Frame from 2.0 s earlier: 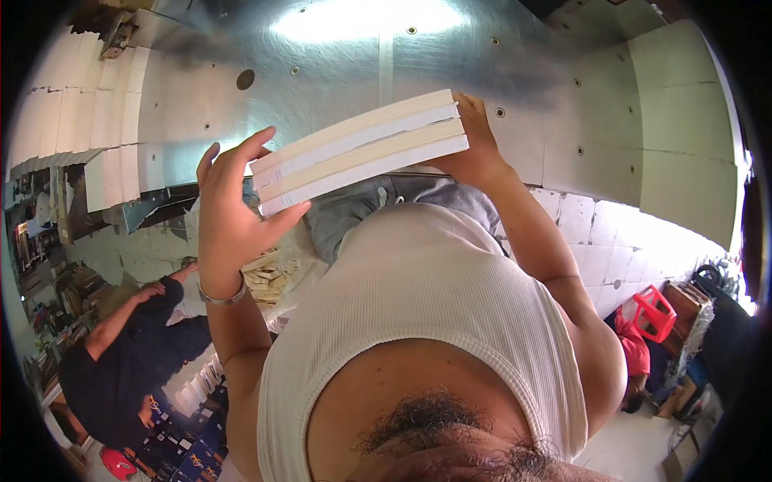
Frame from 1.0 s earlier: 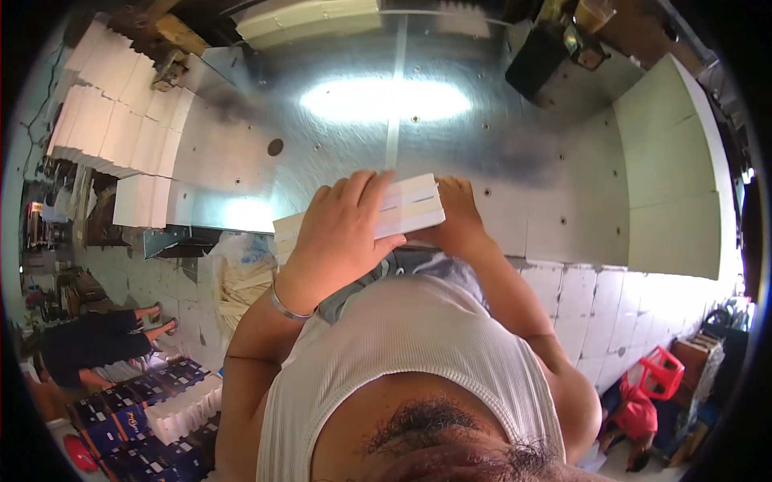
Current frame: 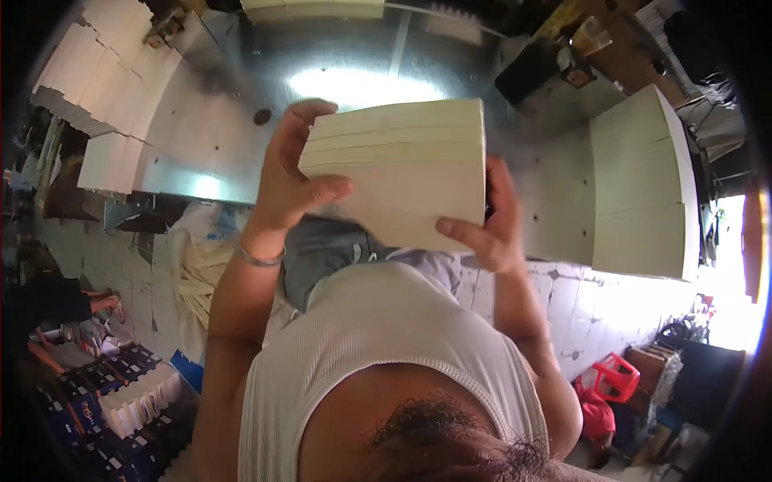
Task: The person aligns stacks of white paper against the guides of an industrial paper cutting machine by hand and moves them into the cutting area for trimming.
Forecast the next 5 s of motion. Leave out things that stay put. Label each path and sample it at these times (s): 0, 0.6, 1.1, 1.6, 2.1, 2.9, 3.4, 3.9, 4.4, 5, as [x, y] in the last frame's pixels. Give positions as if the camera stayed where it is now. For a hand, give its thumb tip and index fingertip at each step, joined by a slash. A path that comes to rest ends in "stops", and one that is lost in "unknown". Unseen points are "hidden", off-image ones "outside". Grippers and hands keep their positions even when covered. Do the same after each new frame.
stack of white paper book blocks: [398, 171] [416, 192] [422, 193] [456, 208] [444, 211] [448, 198] [461, 170] [462, 169] [438, 140] [459, 19]
left hand: [357, 183]/[341, 118] [388, 213]/[399, 164] [390, 216]/[399, 176] [379, 218]/[388, 186] [367, 205]/[366, 172] [380, 209]/[379, 169] [420, 145]/[407, 105] [422, 147]/[402, 100] [411, 99]/[383, 66] [417, 83]/[406, 59]
right hand: [436, 220]/[461, 160] [454, 220]/[456, 171] [453, 220]/[458, 175] [490, 246]/[521, 197] [477, 250]/[500, 225] [482, 240]/[500, 218] [492, 214]/[492, 214] [514, 229]/[532, 202] [458, 208]/[454, 177] [470, 53]/[479, 39]

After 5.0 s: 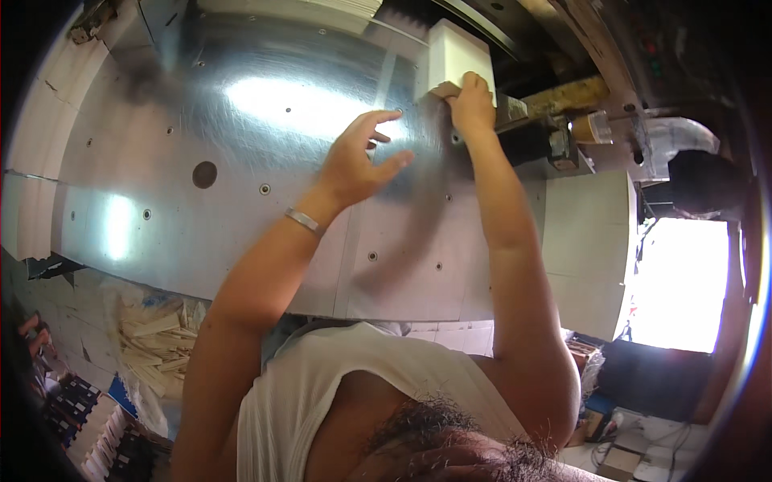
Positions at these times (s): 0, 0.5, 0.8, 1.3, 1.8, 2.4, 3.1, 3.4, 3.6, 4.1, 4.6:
stack of white paper book blocks: [457, 63] [463, 42] [463, 43] [458, 39] [470, 48] stops
left hand: [407, 154]/[396, 114] [404, 159]/[391, 121] [407, 156]/[393, 119] [403, 146]/[385, 111] [396, 138]/[406, 124] outside [96, 374]/[103, 344] [35, 245]/[28, 255] [35, 226]/[30, 235] [34, 232]/[35, 235] [14, 236]/[26, 229]
right hand: [451, 97]/[467, 84] [464, 66]/[479, 51] [465, 63]/[477, 42] [442, 51]/[446, 46] [365, 166]/[379, 133] [341, 159]/[362, 120] [351, 153]/[370, 115] [358, 151]/[372, 113] [363, 151]/[376, 113] unknown

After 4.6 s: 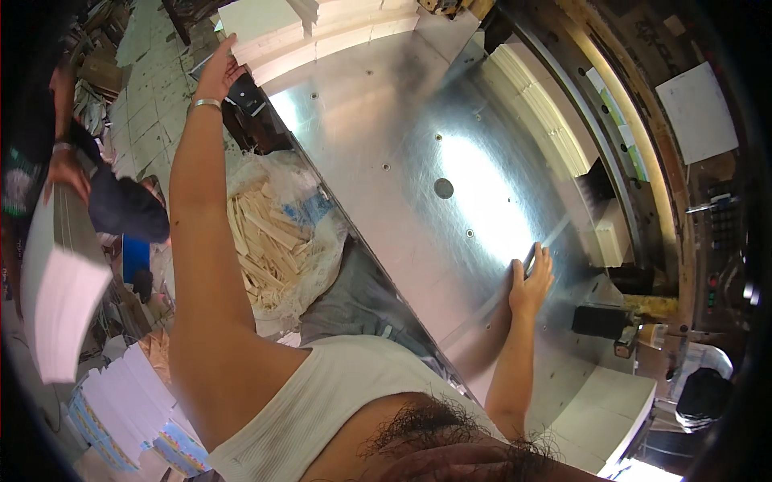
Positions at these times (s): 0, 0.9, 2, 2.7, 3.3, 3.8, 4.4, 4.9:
stack of white paper book blocks: [259, 27] [234, 31] [513, 285] [465, 320] [480, 330] [468, 324] [456, 327] [461, 320]
left hand: [232, 37]/[238, 49] [205, 43]/[211, 47] [450, 277]/[462, 266] [443, 310]/[455, 276] [447, 321]/[470, 270] [431, 316]/[443, 287] [427, 319]/[446, 300] [428, 319]/[448, 297]

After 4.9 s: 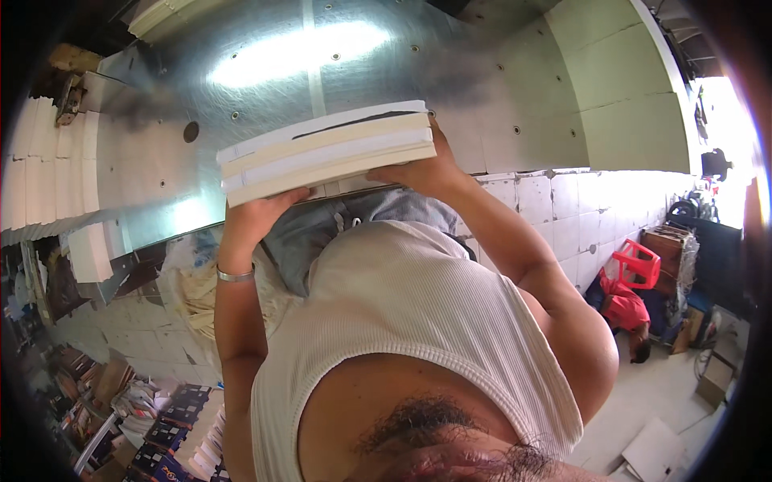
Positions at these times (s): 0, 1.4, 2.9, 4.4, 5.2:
stack of white paper book blocks: [328, 152] [315, 156] [296, 156] [291, 137] [338, 136]
left hand: [305, 190]/[289, 159] [310, 195]/[289, 159] [285, 209]/[217, 162] [301, 193]/[263, 144] [283, 194]/[233, 137]
right hand: [374, 172]/[382, 118] [364, 165]/[320, 106] [374, 167]/[333, 114] [332, 152]/[257, 79] [405, 149]/[394, 122]

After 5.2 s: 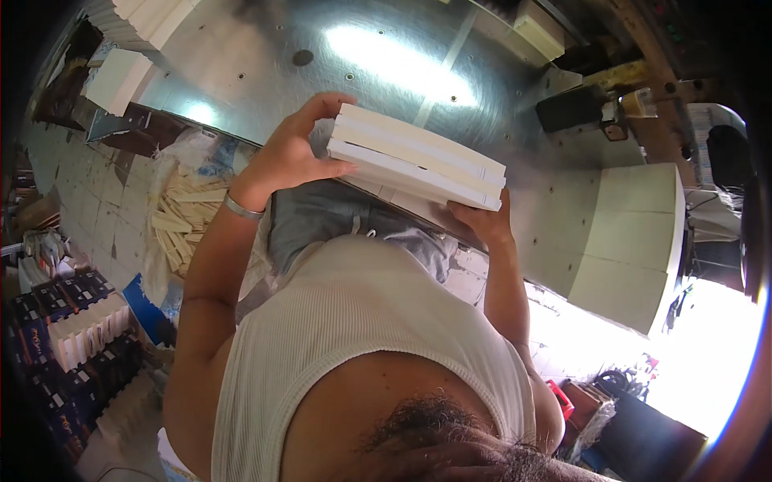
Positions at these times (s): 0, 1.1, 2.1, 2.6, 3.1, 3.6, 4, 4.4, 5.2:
stack of white paper book blocks: [417, 159] [423, 155] [444, 154] [457, 149] [473, 47] [493, 9] [500, 5] [501, 7] [495, 3]
left hand: [350, 170]/[350, 94] [360, 149]/[356, 99] [410, 114]/[399, 65] [445, 103]/[435, 48] [441, 35]/[425, 8] [447, 41]/[436, 17] [435, 40]/[428, 21] [423, 43]/[420, 26] outside
right hand: [448, 204]/[455, 179] [452, 210]/[478, 172] [492, 218]/[493, 198] [451, 216]/[456, 184] [464, 98]/[471, 70] [488, 31]/[497, 12] [493, 15]/outside [465, 11]/[508, 11] outside/[498, 14]

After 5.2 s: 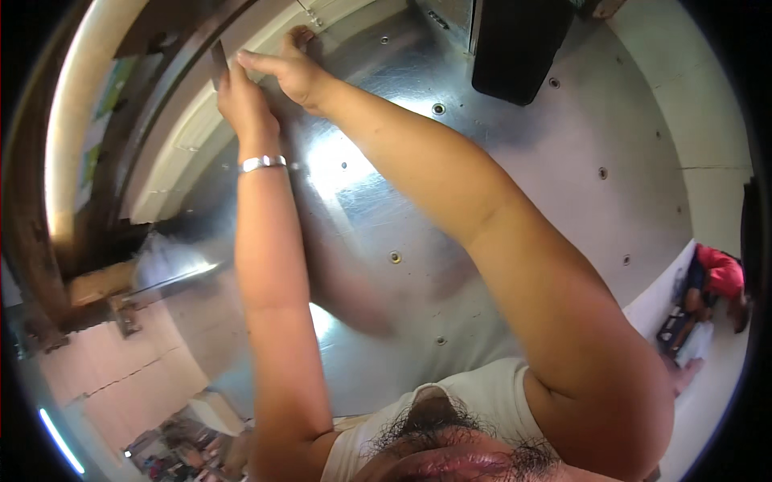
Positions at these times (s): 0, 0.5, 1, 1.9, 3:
left hand: [232, 59]/[239, 56] [254, 33]/[246, 34] [248, 33]/[245, 32] [273, 39]/[238, 44] [261, 50]/[215, 65]
right hand: [235, 56]/[289, 33] [272, 42]/[266, 45] [260, 33]/[270, 54] [252, 65]/[261, 46] [276, 24]/outside

